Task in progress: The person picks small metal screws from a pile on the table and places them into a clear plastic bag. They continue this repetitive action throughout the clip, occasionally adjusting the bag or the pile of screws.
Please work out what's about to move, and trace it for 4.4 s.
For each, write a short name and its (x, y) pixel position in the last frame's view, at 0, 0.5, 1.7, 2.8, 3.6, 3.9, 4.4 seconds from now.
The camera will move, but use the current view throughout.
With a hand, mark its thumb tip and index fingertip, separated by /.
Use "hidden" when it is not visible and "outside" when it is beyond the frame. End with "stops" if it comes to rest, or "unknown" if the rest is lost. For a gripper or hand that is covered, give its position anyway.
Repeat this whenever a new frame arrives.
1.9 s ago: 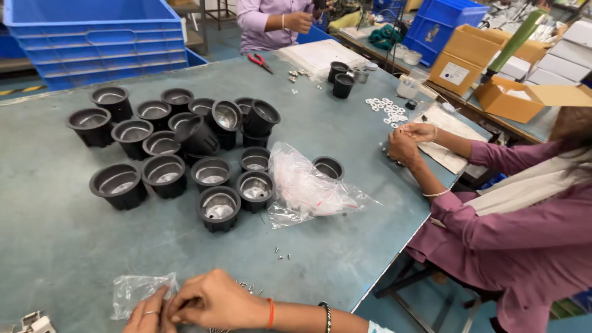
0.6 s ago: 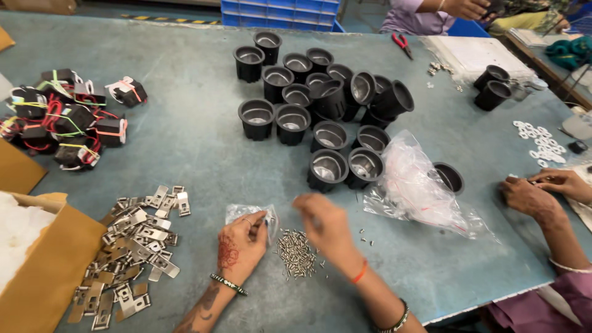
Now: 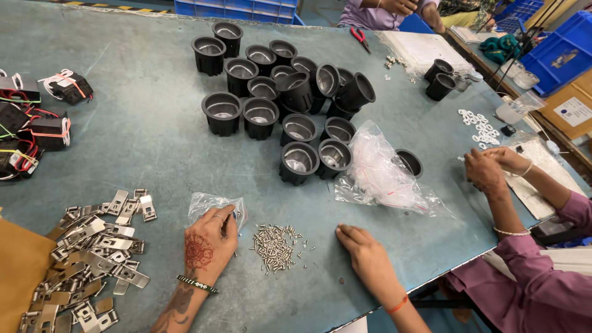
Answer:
small clear plastic zip bag: (217, 208) (207, 246) (165, 197) (231, 166) (236, 159) (242, 165) (236, 169)
left hand: (231, 219)/(231, 206) (220, 255)/(222, 244) (186, 209)/(188, 195) (245, 175)/(246, 167) (251, 169)/(251, 161) (257, 174)/(256, 167) (251, 179)/(251, 171)
right hand: (350, 247)/(338, 228) (304, 272)/(297, 265) (284, 223)/(283, 215) (314, 182)/(313, 177) (313, 173)/(311, 171) (318, 172)/(313, 170) (306, 186)/(305, 181)

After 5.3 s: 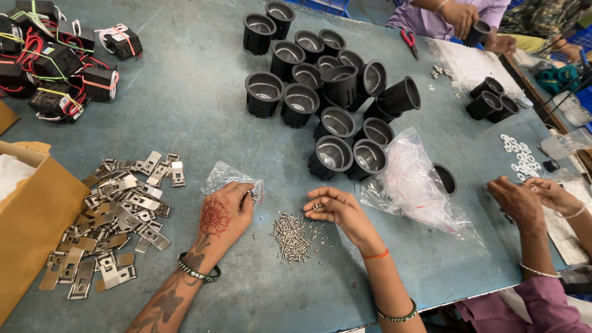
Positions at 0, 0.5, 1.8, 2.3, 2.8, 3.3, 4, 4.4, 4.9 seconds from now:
small clear plastic zip bag: (233, 180) (235, 180) (244, 161) (261, 165) (268, 161) (266, 159) (261, 160) stops
handful of small metal screws: (317, 206) (317, 199) hidden (333, 198) (358, 184) (344, 190) stops
left hand: (249, 195)/(252, 185) (250, 194)/(253, 185) (252, 176)/(255, 163) (270, 176)/(273, 164) (279, 174)/(282, 163) (279, 173)/(281, 164) (275, 175)/(278, 166) stops
right hand: (324, 200)/(310, 197) (308, 204)/(304, 197) (302, 204)/(301, 199) (325, 201)/(325, 194) (346, 192)/(343, 192) (332, 199)/(334, 193) (334, 189)/(328, 190) (327, 200)/(327, 197) (329, 198)/(327, 190)

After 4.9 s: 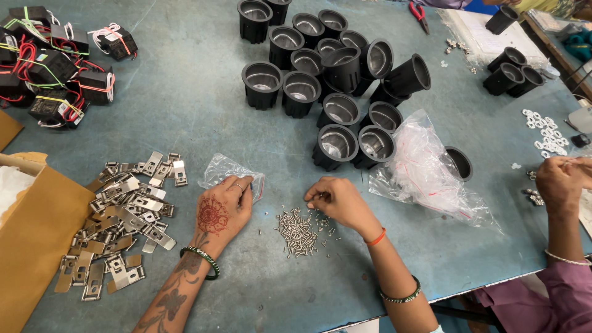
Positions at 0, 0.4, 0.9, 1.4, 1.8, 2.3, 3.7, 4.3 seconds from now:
small clear plastic zip bag: (233, 173) (229, 173) (226, 171) (232, 171) (246, 183) (241, 179) (230, 171) (230, 173)
handful of small metal screws: (322, 197) (323, 197) (325, 197) (325, 187) (282, 197) hidden hidden hidden
left hand: (247, 189)/(251, 179) (245, 189)/(249, 178) (242, 188)/(246, 176) (250, 188)/(253, 177) (267, 198)/(270, 189) (254, 188)/(259, 179) (247, 184)/(250, 176) (248, 186)/(252, 179)
right hand: (310, 206)/(308, 197) (318, 189)/(318, 186) (316, 208)/(310, 202) (312, 196)/(312, 192) (282, 202)/(277, 191) (292, 195)/(287, 189) (296, 214)/(294, 211) (315, 191)/(311, 188)

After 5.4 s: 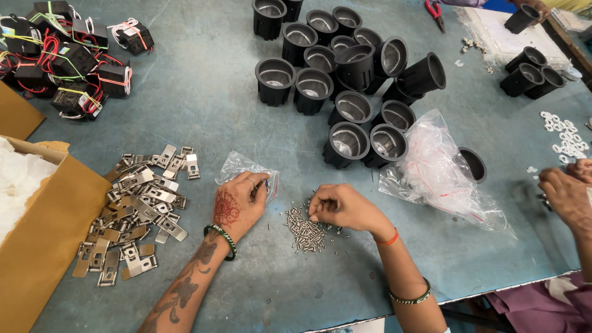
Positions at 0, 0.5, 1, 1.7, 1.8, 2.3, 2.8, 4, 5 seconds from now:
small clear plastic zip bag: (248, 171) (248, 172) (250, 171) (243, 172) (243, 173) (240, 176) (247, 175) (261, 172) (262, 179)
left hand: (264, 184)/(268, 177) (264, 187)/(267, 178) (267, 185)/(270, 178) (259, 185)/(261, 172) (258, 186)/(261, 172) (257, 187)/(261, 173) (264, 189)/(267, 178) (274, 185)/(278, 176) (274, 199)/(279, 188)
right hand: (315, 218)/(313, 213) (320, 213)/(315, 208) (319, 212)/(319, 206) (320, 215)/(313, 208) (319, 214)/(314, 208) (331, 211)/(327, 203) (335, 223)/(330, 217) (324, 198)/(320, 189) (296, 210)/(291, 199)

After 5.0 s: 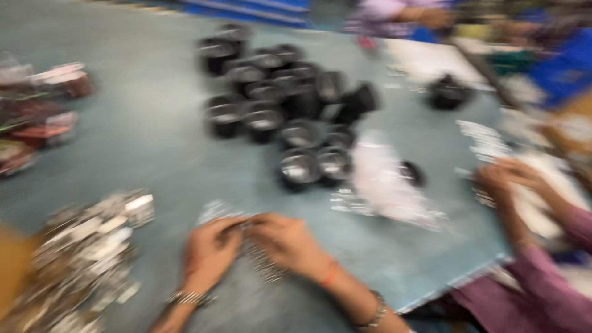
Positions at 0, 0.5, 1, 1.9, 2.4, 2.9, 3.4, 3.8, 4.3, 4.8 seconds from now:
small clear plastic zip bag: (222, 216) (215, 212) (210, 210) (196, 201) (200, 197) (203, 197) (199, 199) (203, 198) (219, 205) (189, 198)
right hand: (256, 240)/(249, 230) (245, 220)/(250, 204) (253, 222)/(251, 222) (284, 247)/(280, 239) (284, 248)/(282, 238) (285, 239)/(281, 234) (263, 237)/(254, 234) (259, 241)/(253, 237) (238, 233)/(234, 223) (247, 235)/(241, 231)

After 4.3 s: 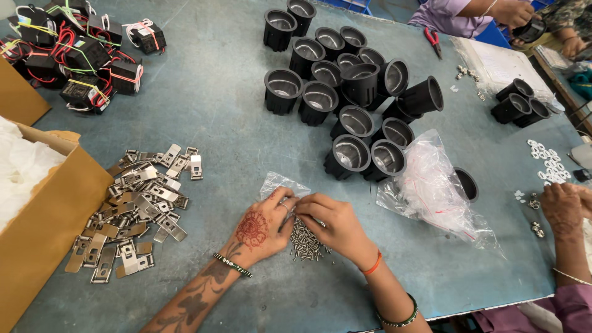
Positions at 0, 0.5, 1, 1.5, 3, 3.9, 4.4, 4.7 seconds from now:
small clear plastic zip bag: (283, 190) (261, 179) (258, 166) (254, 164) hidden hidden (265, 151) (256, 160)
left hand: (291, 218)/(296, 199) (266, 198)/(273, 180) (260, 202)/(269, 183) (258, 202)/(267, 183) unknown
right hand: (300, 218)/(298, 209) (305, 222)/(301, 217) (299, 228)/(294, 222) (307, 221)/(305, 216) (289, 204)/(280, 186) (306, 172)/(304, 173) (321, 214)/(319, 209) (306, 219)/(302, 215)

